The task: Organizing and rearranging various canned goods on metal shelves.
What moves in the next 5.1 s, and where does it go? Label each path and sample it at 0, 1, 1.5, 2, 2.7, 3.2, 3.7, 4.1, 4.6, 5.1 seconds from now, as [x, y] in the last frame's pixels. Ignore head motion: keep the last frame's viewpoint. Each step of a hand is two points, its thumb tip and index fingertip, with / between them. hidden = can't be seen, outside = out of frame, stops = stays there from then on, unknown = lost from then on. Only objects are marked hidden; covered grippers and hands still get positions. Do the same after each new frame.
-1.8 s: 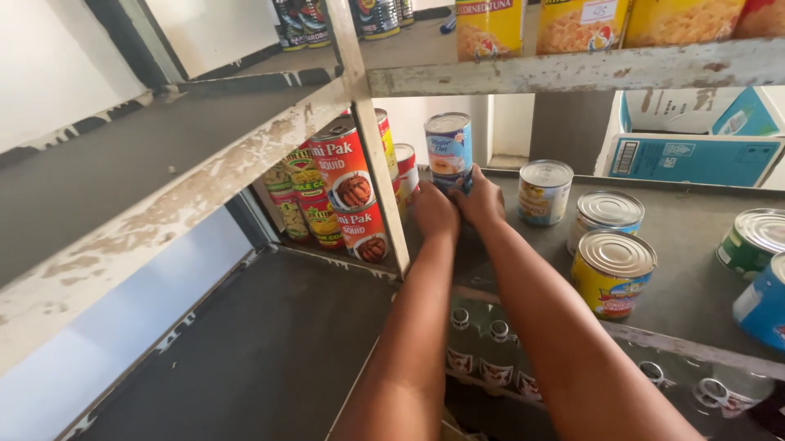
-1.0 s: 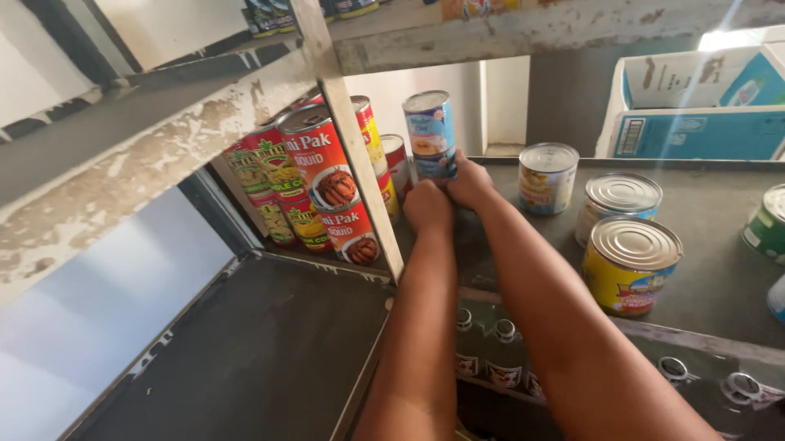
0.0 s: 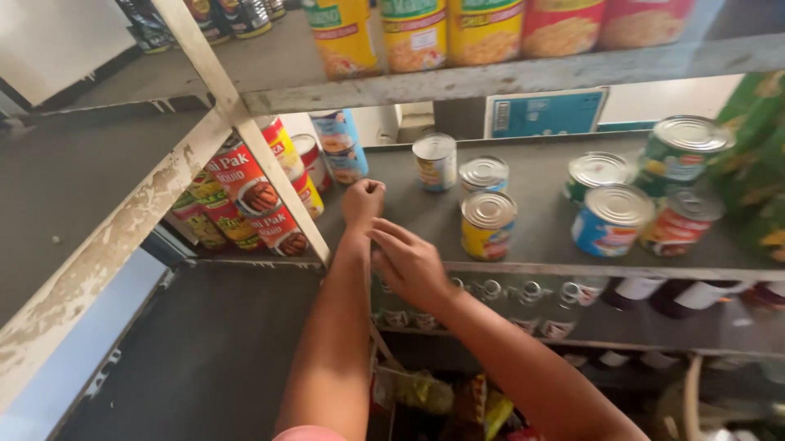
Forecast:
white and pale blue milk can: [435, 163] [435, 163] [435, 163] [435, 163] [448, 153] [420, 173] [417, 182] [419, 203] [415, 204] [407, 209]
white and pale blue milk can: [483, 179] [483, 179] [482, 179] [476, 202] [474, 196] [478, 194] [479, 199] [476, 201] [474, 196] [411, 164]
yellow and blue condensed creamer can: [488, 225] [529, 214] [533, 211] [530, 194] [536, 197] stops
left hand: [381, 180]/[378, 184] [473, 184]/[480, 167] [502, 188]/[473, 164] [472, 225]/[465, 178] [459, 168]/[452, 123] [429, 171]/[397, 166] [420, 192]/[422, 184] [436, 226]/[407, 188] [436, 223]/[396, 183] [429, 222]/[397, 183]
right hand: [380, 251]/[369, 227] [516, 234]/[541, 198] [521, 224]/[544, 193] [519, 215]/[560, 170] [461, 212]/[492, 164] [463, 215]/[486, 169] [463, 218]/[477, 185] [461, 219]/[469, 192] [454, 218]/[488, 163] [393, 190]/[433, 119]

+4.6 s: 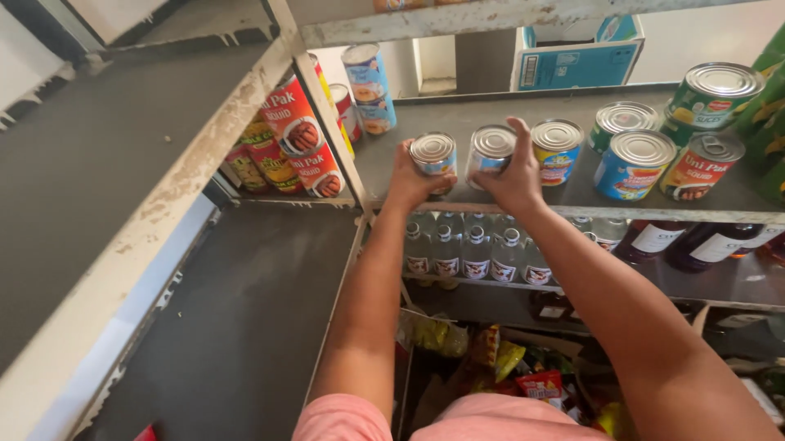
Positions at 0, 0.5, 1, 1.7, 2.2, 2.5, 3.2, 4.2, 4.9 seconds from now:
white and pale blue milk can: [433, 160] [423, 165] [430, 176] [417, 159] [386, 141] [375, 137] [366, 134] [372, 143] [385, 142]
white and pale blue milk can: [492, 152] [430, 118] [428, 128] [413, 114] [375, 99] [365, 99] [356, 97] [361, 104] [372, 103]
left hand: [453, 179]/[414, 139] [446, 178]/[415, 139] [448, 178]/[418, 150] [418, 163]/[398, 156] [386, 148]/[381, 150] [378, 147]/[366, 147] [368, 142]/[355, 145] [398, 149]/[391, 153] [580, 172]/[540, 131]
right hand: [471, 173]/[508, 117] [414, 143]/[455, 70] [414, 153]/[446, 94] [411, 162]/[425, 130] [381, 148]/[390, 118] [373, 143]/[382, 117] [366, 141]/[377, 115] [427, 182]/[429, 159] [603, 194]/[679, 149]

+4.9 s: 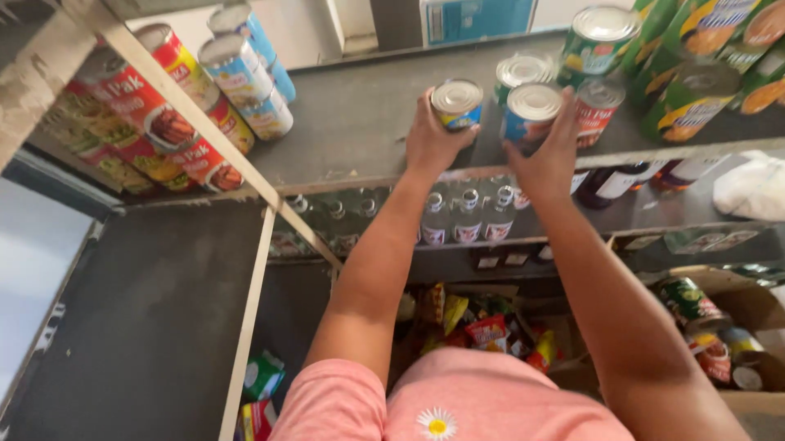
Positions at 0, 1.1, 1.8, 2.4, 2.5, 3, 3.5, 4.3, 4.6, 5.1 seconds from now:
yellow and blue condensed creamer can: [456, 110] [440, 135] [439, 130] [449, 128] [449, 127] [446, 126] [444, 135] [441, 137] [443, 136] [405, 149]
blue and yellow condensed creamer can: [531, 116] [461, 81] [452, 77] [517, 71] [514, 83] [510, 91] [455, 87] [447, 84] [444, 81] [402, 94]
left hand: [479, 127]/[433, 86] [457, 157]/[427, 122] [459, 155]/[423, 114] [450, 160]/[426, 108] [446, 161]/[427, 108] [456, 158]/[428, 109] [460, 156]/[425, 111] [455, 155]/[418, 109] [459, 155]/[423, 118] [418, 157]/[390, 124]
right hand: [504, 148]/[567, 91] [441, 109]/[484, 51] [435, 109]/[486, 53] [505, 103]/[548, 56] [512, 112]/[548, 66] [516, 119]/[533, 40] [482, 105]/[431, 48] [444, 119]/[449, 67] [447, 122]/[444, 74] [403, 146]/[410, 104]

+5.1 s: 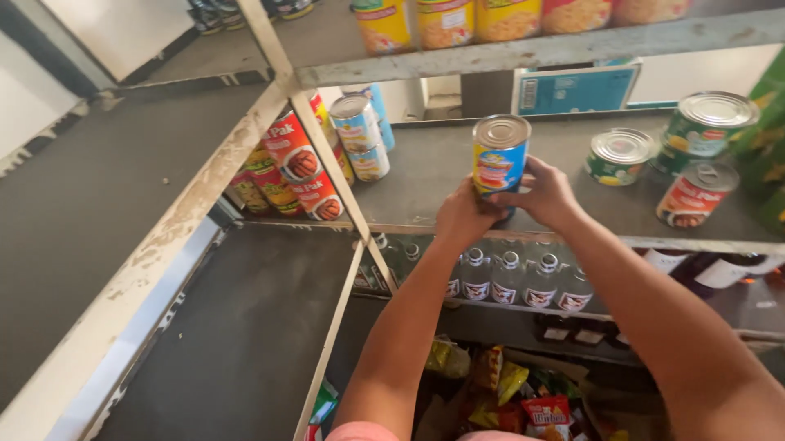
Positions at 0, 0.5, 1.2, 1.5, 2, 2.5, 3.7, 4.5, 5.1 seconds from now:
yellow and blue condensed creamer can: [495, 202] [403, 194] [360, 186] [358, 187] [356, 182] [363, 182] [375, 178] stops
blue and yellow condensed creamer can: [500, 154] [392, 148] [343, 145] [341, 145] [341, 142] [346, 138] [362, 138] stops
short green Del Monte pineapple can: [708, 126] [708, 126] [708, 126] [708, 126] [708, 126] [708, 126] [708, 126] [708, 126] [728, 109]
left hand: [507, 211]/[483, 179] [403, 198]/[394, 204] [380, 191]/[373, 192] [380, 192]/[370, 188] [382, 191]/[371, 187] [401, 190]/[392, 194] [631, 165]/[617, 136] [606, 169]/[590, 153] [743, 135]/[719, 66]
right hand: [494, 200]/[505, 163] [397, 189]/[405, 151] [357, 185]/[369, 143] [353, 184]/[361, 150] [353, 184]/[367, 151] [386, 179]/[393, 164] [602, 185]/[613, 185] [588, 181]/[646, 141] [614, 168]/[660, 149]

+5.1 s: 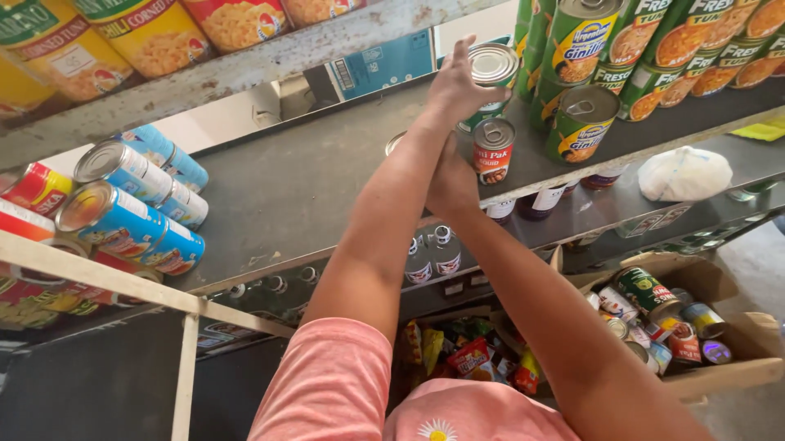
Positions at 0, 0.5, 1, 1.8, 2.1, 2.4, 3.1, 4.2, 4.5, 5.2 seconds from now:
short green Del Monte pineapple can: [400, 148] [405, 161] [406, 166] [406, 163] [405, 161] [402, 163] [405, 168] [336, 174] [345, 171] [357, 173]
short green Del Monte pineapple can: [491, 72] [388, 104] [330, 195] [346, 193] [344, 191] [349, 186] [352, 195] [351, 207] [357, 208] [366, 199]
short green Del Monte pineapple can: [482, 114] [482, 114] [482, 114] [482, 114] [482, 114] [482, 114] [482, 114] [482, 114] [482, 114] [494, 93]
left hand: [507, 97]/[469, 32] [384, 100]/[359, 80] [341, 201]/[309, 167] [350, 225]/[304, 158] [352, 220]/[301, 157] [334, 210]/[313, 162] [363, 222]/[324, 172] [362, 221]/[329, 175] [368, 217]/[323, 170] [469, 116]/[465, 88]
right hand: [409, 161]/[443, 130] [390, 186]/[427, 132] [392, 190]/[429, 130] [415, 185]/[429, 111] [436, 156]/[433, 111] [417, 182]/[410, 120] [397, 198]/[422, 122] [332, 205]/[348, 131] [347, 211]/[354, 148] [437, 175]/[446, 173]

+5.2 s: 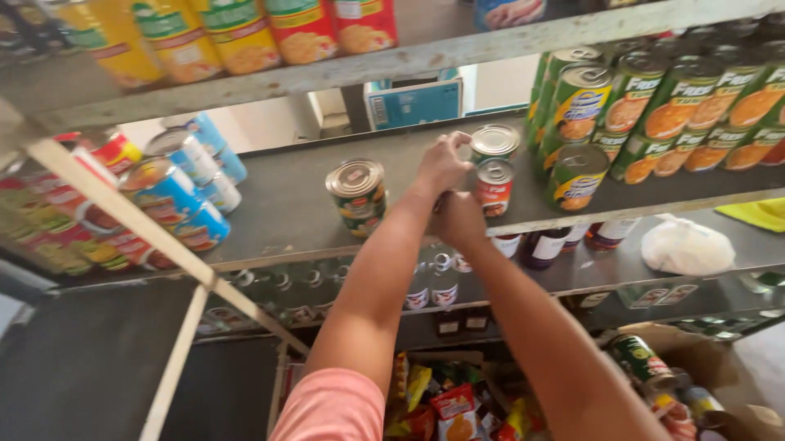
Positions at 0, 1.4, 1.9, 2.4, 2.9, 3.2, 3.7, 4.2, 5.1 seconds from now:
short green Del Monte pineapple can: [356, 189] [356, 189] [356, 189] [349, 196] [351, 204] [353, 202] [357, 199] [320, 198] [221, 206]
short green Del Monte pineapple can: [363, 218] [363, 218] [363, 218] [357, 221] [359, 226] [360, 224] [362, 224] [328, 223] [234, 232]
short green Del Monte pineapple can: [493, 146] [385, 159] [331, 160] [334, 163] [338, 169] [336, 167] [345, 163] [301, 163] [188, 177]
left hand: [468, 162]/[469, 138] [396, 182]/[372, 121] [324, 174]/[300, 103] [358, 225]/[317, 179] [358, 224]/[331, 188] [361, 221]/[332, 190] [368, 224]/[332, 191] [329, 231]/[295, 192] [229, 241]/[204, 231]
right hand: [430, 208]/[439, 208] [436, 175]/[430, 173] [337, 192]/[341, 127] [336, 194]/[342, 136] [341, 201]/[346, 153] [340, 203]/[342, 161] [354, 214]/[353, 160] [321, 218]/[318, 175] [220, 232]/[221, 206]

